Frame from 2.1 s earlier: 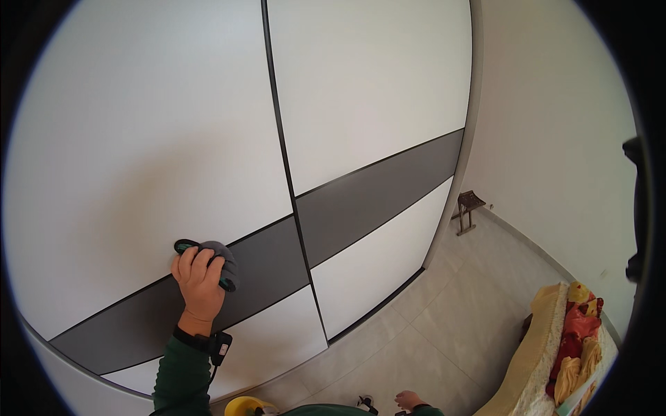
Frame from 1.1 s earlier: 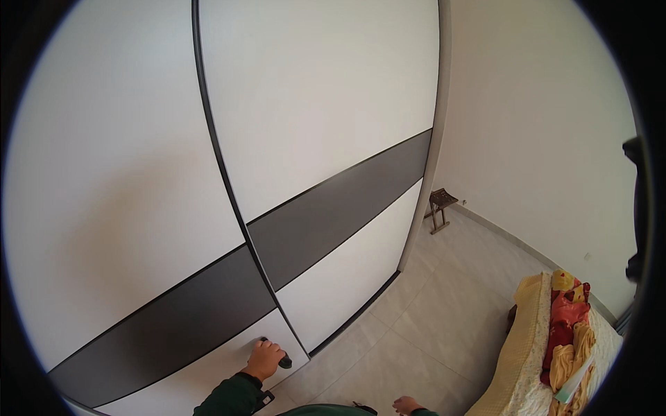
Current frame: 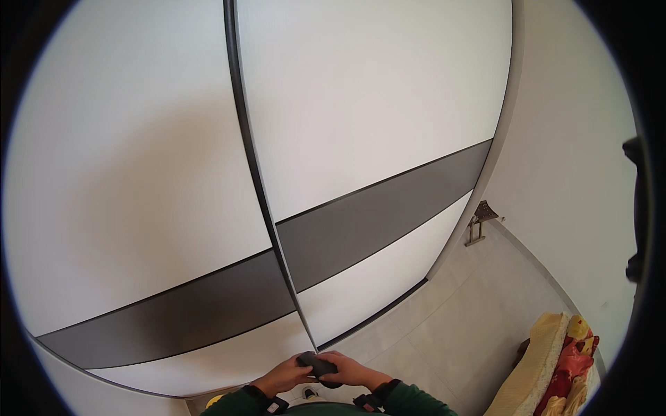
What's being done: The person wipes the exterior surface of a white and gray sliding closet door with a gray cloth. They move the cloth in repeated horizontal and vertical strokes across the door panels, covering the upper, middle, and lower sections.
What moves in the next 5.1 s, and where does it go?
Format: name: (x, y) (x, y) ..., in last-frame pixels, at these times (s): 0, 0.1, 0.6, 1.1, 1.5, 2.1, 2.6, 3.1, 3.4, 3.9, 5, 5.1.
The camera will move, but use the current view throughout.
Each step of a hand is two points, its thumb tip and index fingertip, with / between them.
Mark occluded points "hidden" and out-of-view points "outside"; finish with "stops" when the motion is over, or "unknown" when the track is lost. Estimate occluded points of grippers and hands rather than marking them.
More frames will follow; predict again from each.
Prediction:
gray cleaning cloth: (321, 367) (318, 365) (310, 226) (315, 287) (336, 210) (342, 268) (358, 250) (386, 192) (376, 237) (373, 209) (297, 234) (303, 247)
left hand: (310, 366)/(315, 356) (305, 366)/(311, 358) (280, 377)/(275, 371) (289, 372)/(282, 369) (297, 367)/(291, 364) (298, 364)/(292, 361) (295, 366)/(289, 362) (300, 364)/(293, 361) (298, 365)/(292, 362) (301, 362)/(295, 358) (294, 368)/(289, 364) (292, 369)/(286, 366)
right hand: (321, 377)/(315, 356) (320, 374)/(312, 356) (321, 248)/(306, 227) (323, 297)/(311, 290) (347, 231)/(335, 216) (353, 275)/(343, 264) (364, 257)/(359, 247) (394, 213)/(389, 194) (380, 244)/(378, 233) (381, 229)/(377, 211) (307, 252)/(291, 235) (311, 265)/(293, 250)

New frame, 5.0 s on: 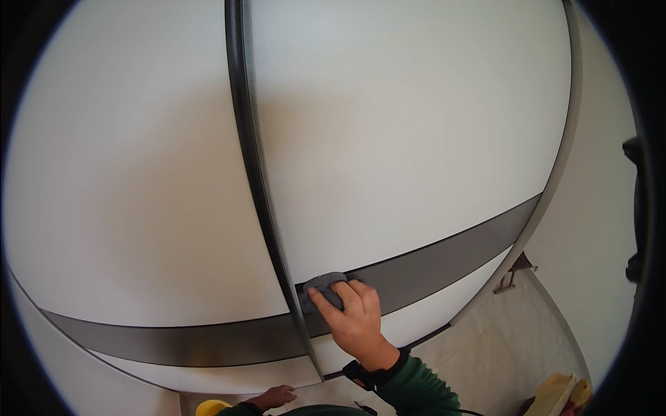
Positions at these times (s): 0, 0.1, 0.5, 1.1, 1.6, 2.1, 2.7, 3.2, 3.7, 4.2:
gray cleaning cloth: (325, 291) (330, 302) (336, 344) (344, 329) (335, 297) (342, 298) (336, 330) (332, 354) (423, 275) (404, 308)
left hand: (296, 397)/(292, 391) (294, 397)/(289, 392) (292, 400)/(289, 395) outside/(289, 412) outside outside outside outside outside outside
right hand: (332, 310)/(318, 292) (334, 320)/(318, 304) (342, 349)/(328, 339) (352, 335)/(341, 327) (351, 306)/(329, 299) (345, 298)/(337, 285) (343, 333)/(336, 322) (344, 355)/(330, 347) (432, 284)/(420, 275) (412, 312)/(402, 307)

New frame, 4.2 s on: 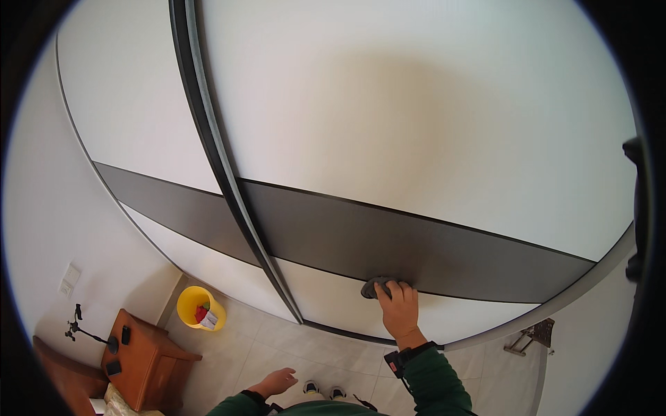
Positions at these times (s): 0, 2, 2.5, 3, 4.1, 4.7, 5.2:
gray cleaning cloth: (380, 287) (492, 261) (467, 281) (525, 260) (544, 250) (495, 308) (534, 273)
right hand: (385, 297)/(378, 285) (491, 287)/(499, 267) (468, 291)/(473, 277) (520, 284)/(530, 265) (541, 264)/(549, 250) (498, 312)/(504, 302) (534, 283)/(542, 270)

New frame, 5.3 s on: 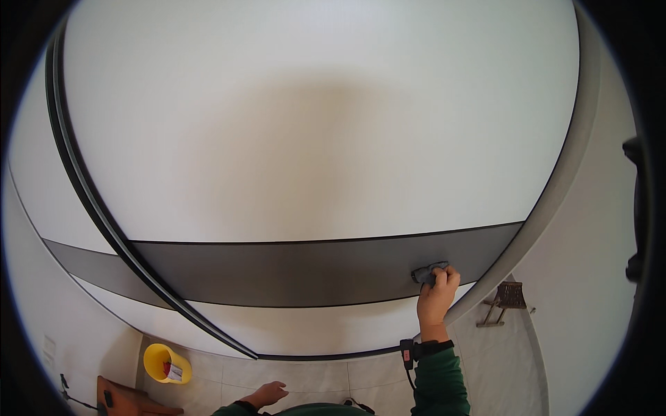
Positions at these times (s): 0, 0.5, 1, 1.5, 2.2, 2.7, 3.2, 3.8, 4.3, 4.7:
gray cleaning cloth: (429, 274) (447, 264) (429, 283) (480, 231) (440, 304) (459, 263) (474, 269) (450, 289) (515, 221) (469, 285)
left hand: (286, 397)/(287, 390) (294, 394)/(300, 392) (312, 383)/(309, 375) (313, 377)/(308, 370) (305, 380)/(302, 373) (305, 377)/(301, 370) (332, 377)/(327, 370) (336, 378)/(331, 373) (338, 375)/(332, 372) (329, 379)/(330, 375)
right hand: (432, 283)/(434, 270) (450, 281)/(453, 265) (432, 292)/(434, 280) (482, 252)/(487, 236) (444, 310)/(446, 301) (460, 273)/(465, 260) (476, 280)/(478, 267) (451, 298)/(454, 287) (514, 238)/(522, 221) (469, 291)/(475, 282)

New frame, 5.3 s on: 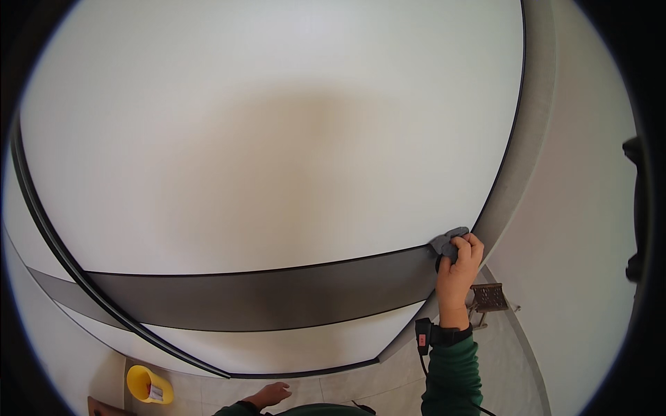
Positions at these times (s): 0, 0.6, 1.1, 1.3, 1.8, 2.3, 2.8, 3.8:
gray cleaning cloth: (448, 244) (428, 288) (402, 294) (387, 318) (389, 265) (369, 323) (350, 274) (312, 291)
left hand: (285, 393)/(289, 391) (289, 394)/(286, 388) (285, 397)/(283, 392) (285, 397)/(285, 389) (286, 397)/(285, 390) (285, 397)/(286, 392) (283, 398)/(280, 392) (272, 404)/(277, 402)
right hand: (449, 258)/(453, 242) (430, 299)/(433, 285) (405, 303)/(407, 291) (395, 321)/(394, 311) (396, 279)/(394, 261) (375, 329)/(375, 315) (356, 289)/(355, 271) (321, 305)/(307, 290)

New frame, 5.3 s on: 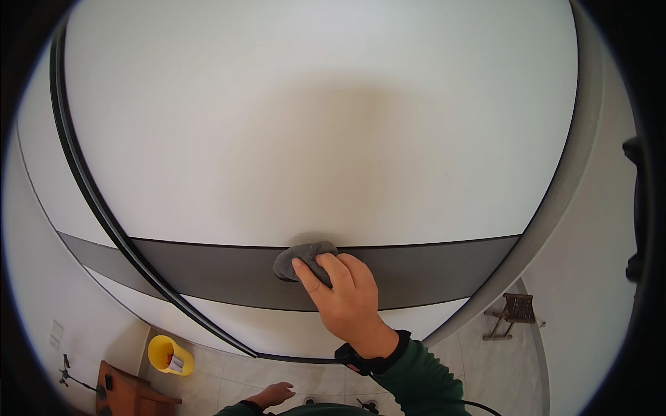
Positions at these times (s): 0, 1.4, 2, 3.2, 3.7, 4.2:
gray cleaning cloth: (305, 261) (279, 305) (236, 268) (254, 311) (194, 262) (224, 304)
left hand: (287, 396)/(294, 394) (269, 412)/(273, 409) (259, 398)/(263, 396) (250, 399)/(251, 396) (253, 401)/(250, 395) (246, 410)/(243, 409)
right hand: (320, 284)/(306, 265) (284, 315)/(276, 304) (248, 282)/(236, 269) (249, 323)/(244, 314) (198, 276)/(192, 264) (217, 315)/(213, 306)

